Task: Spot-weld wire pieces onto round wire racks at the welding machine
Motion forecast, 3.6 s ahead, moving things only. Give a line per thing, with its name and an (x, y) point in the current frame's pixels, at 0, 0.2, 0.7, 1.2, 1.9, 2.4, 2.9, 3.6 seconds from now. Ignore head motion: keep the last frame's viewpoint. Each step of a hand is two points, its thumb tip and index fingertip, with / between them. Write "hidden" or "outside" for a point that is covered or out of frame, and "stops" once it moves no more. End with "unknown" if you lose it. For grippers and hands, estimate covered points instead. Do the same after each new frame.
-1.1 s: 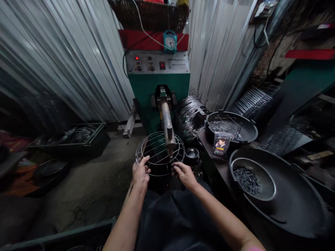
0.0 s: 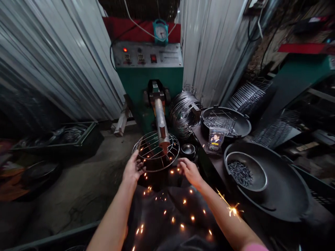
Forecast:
round wire rack: (156, 151) (157, 151) (150, 156) (148, 154) (154, 155) (157, 154) (157, 151) (157, 151)
left hand: (140, 151)/(138, 157) (140, 148)/(137, 153) (139, 159)/(132, 165) (140, 159)/(131, 165) (144, 161)/(136, 167) (145, 159)/(138, 163) (146, 157)/(138, 161) (146, 156)/(139, 161)
right hand: (180, 165)/(177, 164) (192, 183)/(191, 183) (210, 192)/(209, 195) (210, 185)/(207, 185) (202, 183)/(199, 182) (183, 168)/(181, 168) (170, 166)/(168, 165) (170, 162)/(169, 162)

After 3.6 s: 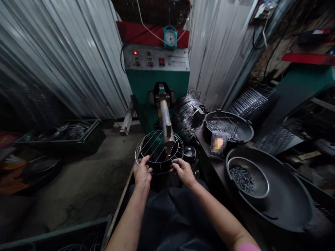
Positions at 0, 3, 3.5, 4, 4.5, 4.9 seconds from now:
left hand: (149, 156)/(142, 160) (140, 188)/(138, 185) (141, 189)/(139, 185) (140, 189)/(138, 185) (161, 185)/(157, 181) (138, 150)/(139, 153)
right hand: (172, 164)/(171, 163) (239, 183)/(236, 184) (244, 179)/(241, 182) (243, 176)/(240, 177) (201, 175)/(199, 176) (196, 190)/(195, 188)

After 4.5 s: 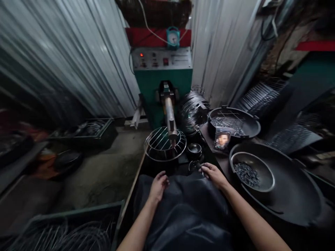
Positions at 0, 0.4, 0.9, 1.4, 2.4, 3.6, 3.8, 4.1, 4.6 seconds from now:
left hand: (166, 175)/(163, 172) (145, 142)/(146, 146) (150, 144)/(148, 145) (149, 151)/(144, 152) (154, 149)/(146, 150) (152, 147)/(146, 149) (149, 143)/(145, 147) (150, 142)/(145, 144) (149, 146)/(143, 149)
right hand: (203, 167)/(202, 168) (199, 181)/(198, 180) (203, 182)/(200, 180) (204, 181)/(204, 180) (178, 155)/(177, 155) (176, 150)/(176, 151) (190, 161)/(189, 161) (200, 178)/(197, 176) (200, 178)/(200, 180)

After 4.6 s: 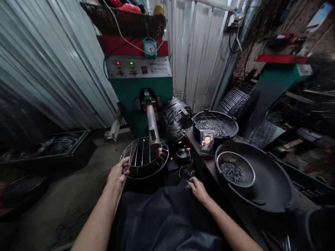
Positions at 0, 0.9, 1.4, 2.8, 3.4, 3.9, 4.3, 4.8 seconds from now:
left hand: (131, 157)/(124, 162) (136, 160)/(129, 164) stops
right hand: (189, 184)/(189, 185) (162, 166)/(161, 166) (160, 163)/(159, 163) (190, 184)/(188, 180) (167, 166)/(164, 165) (159, 159)/(160, 160) (160, 164)/(159, 165) (160, 163)/(159, 163)

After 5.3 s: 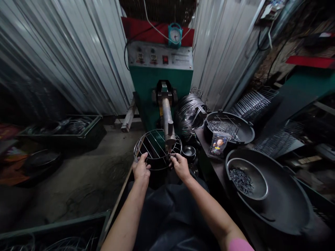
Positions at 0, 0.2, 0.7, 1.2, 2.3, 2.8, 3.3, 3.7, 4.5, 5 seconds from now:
round wire rack: (158, 149) (156, 149) (157, 151) (158, 152) (152, 153) (158, 151) (158, 148) (158, 148) (158, 149) (158, 151)
left hand: (148, 152)/(141, 157) (147, 152)/(140, 159) (142, 152)/(141, 158) (139, 149)/(137, 156) (142, 156)/(133, 160) (148, 155)/(140, 158) (149, 152)/(141, 155) (149, 150)/(142, 155) (145, 147)/(141, 153) (148, 154)/(140, 157)
right hand: (170, 156)/(169, 157) (173, 157)/(171, 157) (195, 185)/(193, 183) (189, 183)/(187, 181) (169, 163)/(168, 162) (172, 162)/(170, 163) (172, 159)/(170, 159) (172, 157)/(170, 158) (194, 185)/(195, 187) (171, 162)/(168, 162)

